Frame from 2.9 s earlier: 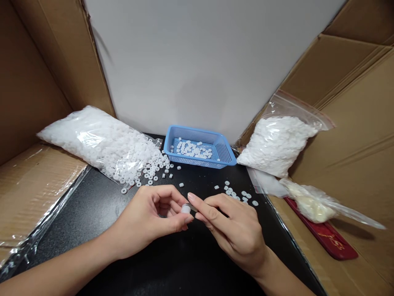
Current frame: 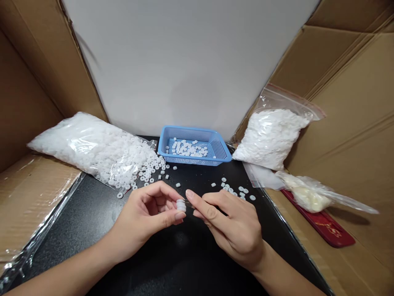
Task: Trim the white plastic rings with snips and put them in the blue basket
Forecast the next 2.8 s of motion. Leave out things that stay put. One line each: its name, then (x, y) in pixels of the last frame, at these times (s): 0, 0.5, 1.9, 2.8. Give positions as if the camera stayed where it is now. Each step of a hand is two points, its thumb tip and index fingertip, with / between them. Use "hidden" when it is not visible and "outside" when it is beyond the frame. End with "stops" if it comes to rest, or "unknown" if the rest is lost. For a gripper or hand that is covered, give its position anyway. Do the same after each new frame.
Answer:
right hand: (199, 206)/(185, 187) (197, 208)/(181, 190) (200, 208)/(186, 196) (199, 212)/(185, 197)

